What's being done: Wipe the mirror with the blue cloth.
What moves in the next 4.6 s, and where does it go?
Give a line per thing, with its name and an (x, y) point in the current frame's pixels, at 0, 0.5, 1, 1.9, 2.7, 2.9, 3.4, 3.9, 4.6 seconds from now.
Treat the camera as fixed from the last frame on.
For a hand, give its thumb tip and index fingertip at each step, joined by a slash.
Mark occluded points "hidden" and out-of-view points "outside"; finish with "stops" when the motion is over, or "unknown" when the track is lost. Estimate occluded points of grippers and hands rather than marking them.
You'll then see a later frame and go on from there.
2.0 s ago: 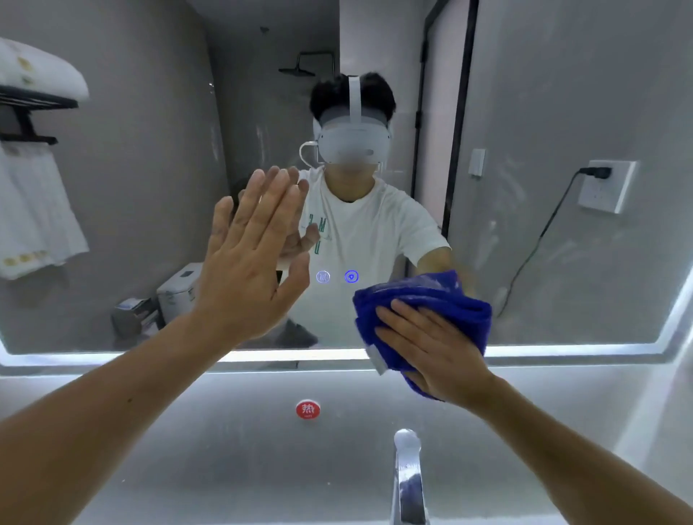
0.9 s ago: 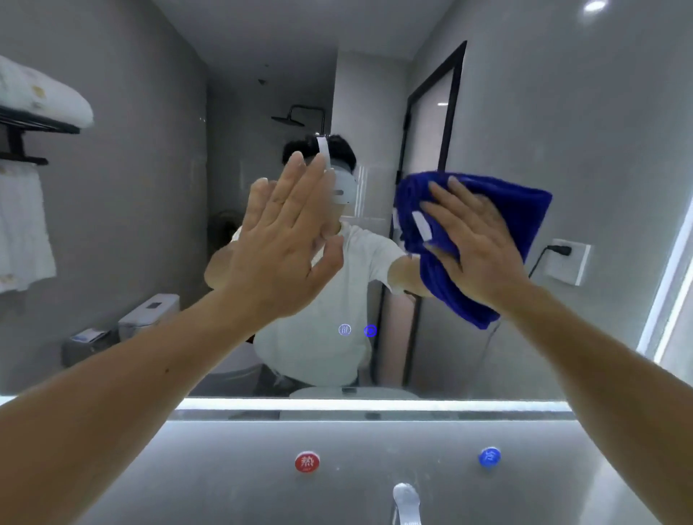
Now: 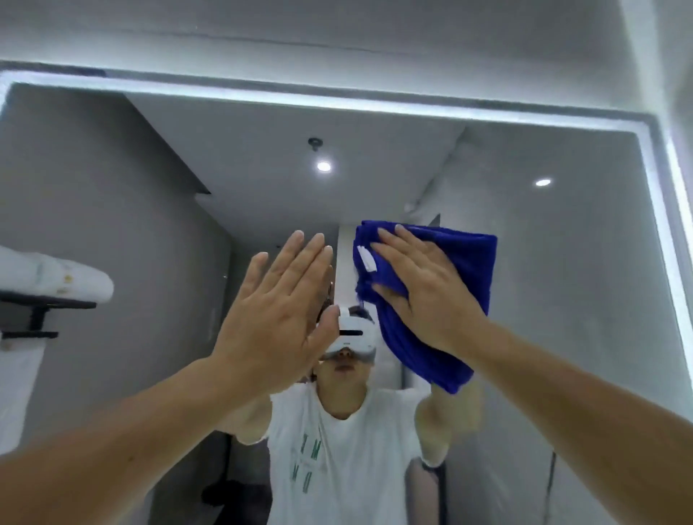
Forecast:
blue cloth: (428, 292) (422, 134) (426, 239) (462, 162) (471, 371) (482, 242) (428, 139) (442, 270) (472, 451)
left hand: (333, 296)/(325, 254) (310, 193)/(306, 136) (321, 182)/(315, 125) (355, 174)/(348, 118) (401, 216)/(390, 162) (395, 217)/(384, 165) (351, 201)/(345, 140) (358, 278)/(352, 224) (368, 414)/(356, 350)
right hand: (380, 281)/(374, 244) (382, 93)/(389, 80) (384, 237)/(362, 201) (426, 135)/(421, 101) (440, 400)/(404, 359) (442, 236)/(432, 196) (381, 121)/(375, 94) (397, 287)/(375, 254) (421, 467)/(403, 415)

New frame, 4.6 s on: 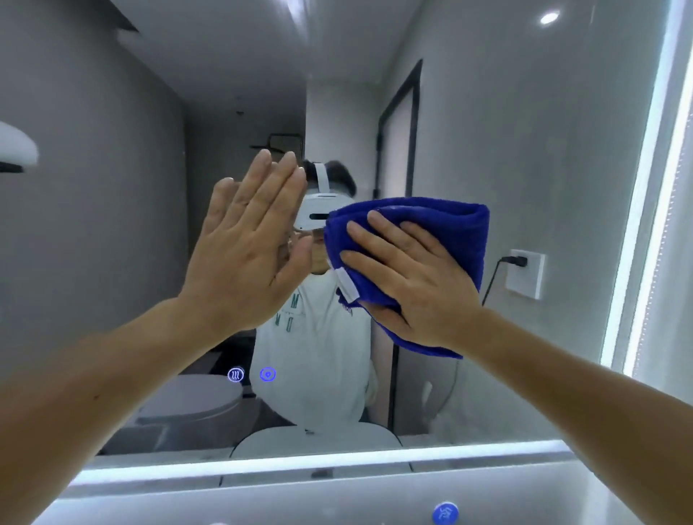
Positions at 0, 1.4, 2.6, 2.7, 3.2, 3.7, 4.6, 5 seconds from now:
blue cloth: (412, 271) (448, 387) (442, 362) (446, 351) (478, 153) (350, 311) (232, 296) (390, 332)
left hand: (305, 232)/(294, 171) (397, 281)/(384, 216) (376, 210)/(361, 139) (361, 180)/(345, 110) (297, 155)/(277, 82) (253, 191)/(231, 119) (105, 207)/(77, 118) (175, 225)/(149, 153)
right hand: (364, 287)/(348, 243) (413, 418)/(395, 385) (403, 381)/(384, 341) (414, 366)/(388, 334) (418, 149)/(428, 92) (323, 352)/(288, 316) (191, 327)/(154, 294) (370, 372)/(331, 343)

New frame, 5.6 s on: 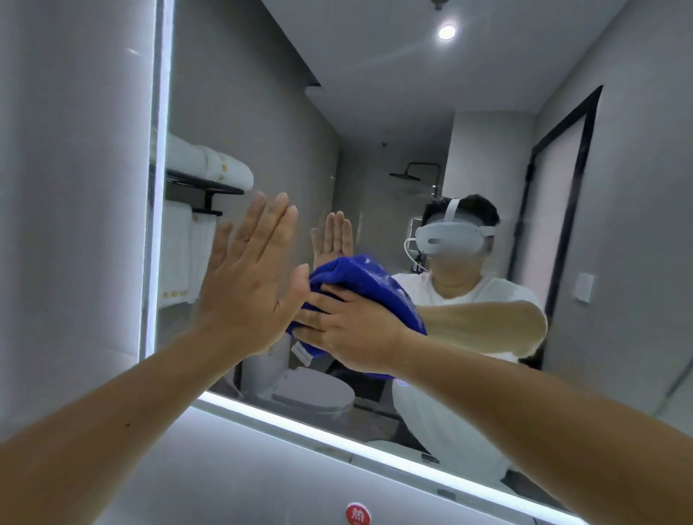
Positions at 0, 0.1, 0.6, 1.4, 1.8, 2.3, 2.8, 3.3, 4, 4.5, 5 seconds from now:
blue cloth: (357, 317) (380, 320) (651, 210) outside (611, 215) (607, 36) outside outside outside outside outside
left hand: (298, 265)/(288, 208) (304, 265)/(293, 208) (414, 250)/(394, 199) (568, 146)/(563, 79) (599, 47)/outside (526, 56)/outside outside outside outside outside outside
right hand: (329, 332)/(297, 315) (362, 337)/(332, 321) (580, 211)/(566, 172) outside (562, 241)/(526, 206) outside outside outside outside outside outside

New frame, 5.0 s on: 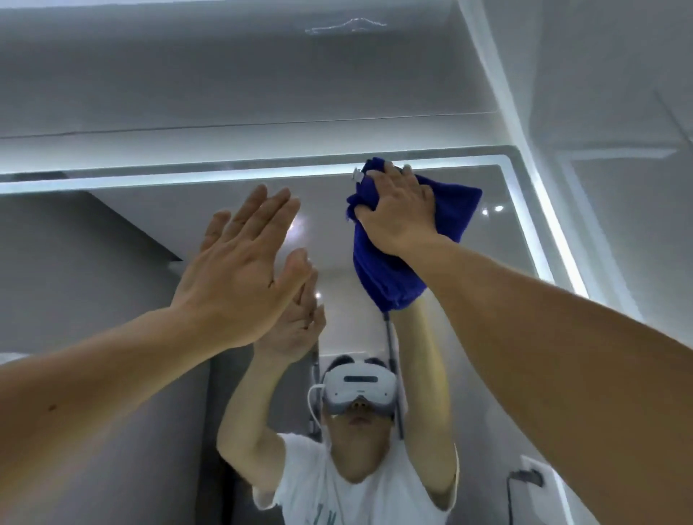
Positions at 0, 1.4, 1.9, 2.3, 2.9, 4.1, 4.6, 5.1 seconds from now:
blue cloth: (406, 227) outside outside outside outside outside outside outside
left hand: (304, 245)/(296, 186) (361, 443)/(345, 361) outside/(368, 472) outside/(378, 479) outside/(373, 510) outside/(372, 510) stops
right hand: (361, 201)/(371, 173) outside/(445, 468) outside (473, 510)/(492, 455) outside outside outside outside

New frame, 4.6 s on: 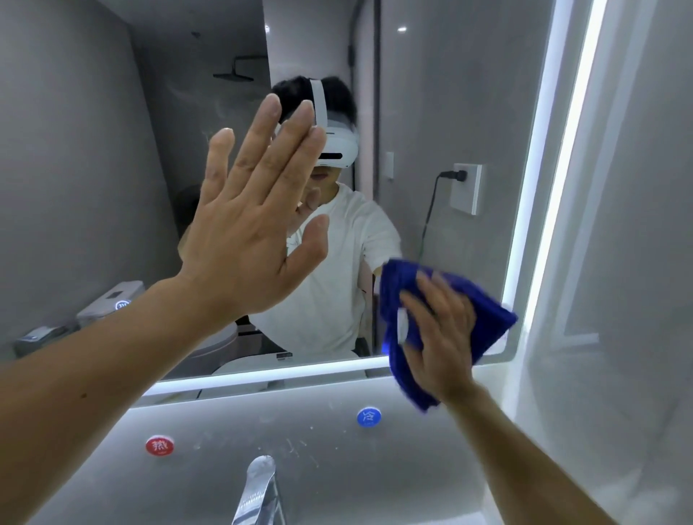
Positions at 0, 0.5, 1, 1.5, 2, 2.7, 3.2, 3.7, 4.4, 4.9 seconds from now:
blue cloth: (442, 325) (445, 348) (477, 201) (485, 132) outside outside outside outside (545, 41) (514, 248)
left hand: (321, 202)/(311, 124) (321, 206)/(312, 128) (352, 181)/(343, 103) (359, 37)/outside outside outside outside outside outside (474, 147)/(484, 64)
right hand: (403, 319)/(404, 286) (397, 343)/(409, 317) (431, 185)/(479, 148) (446, 101)/(469, 60) outside outside outside outside outside (496, 225)/(532, 193)

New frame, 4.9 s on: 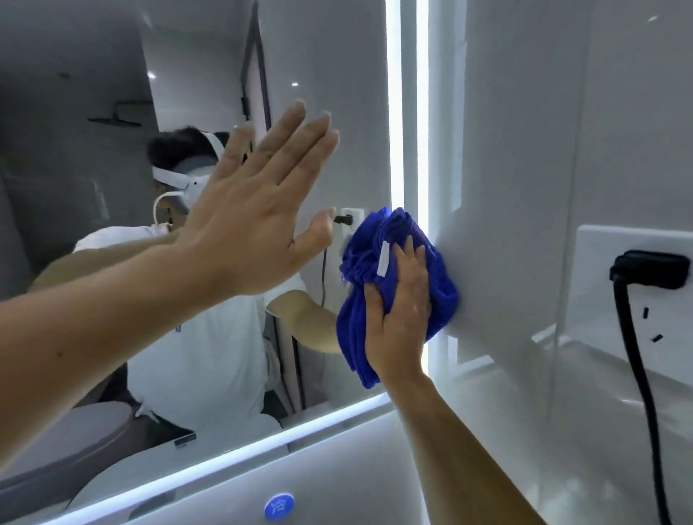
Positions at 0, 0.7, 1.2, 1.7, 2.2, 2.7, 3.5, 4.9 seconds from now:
blue cloth: (395, 294) (399, 325) (397, 409) (255, 501) outside outside hidden outside
left hand: (328, 205)/(328, 126) (331, 263)/(325, 178) (291, 289)/(288, 210) (154, 318)/(153, 222) outside/(50, 437) outside unknown
right hand: (375, 274)/(401, 240) (369, 307)/(387, 274) (371, 395)/(407, 368) (213, 512)/(229, 466) outside outside outside outside

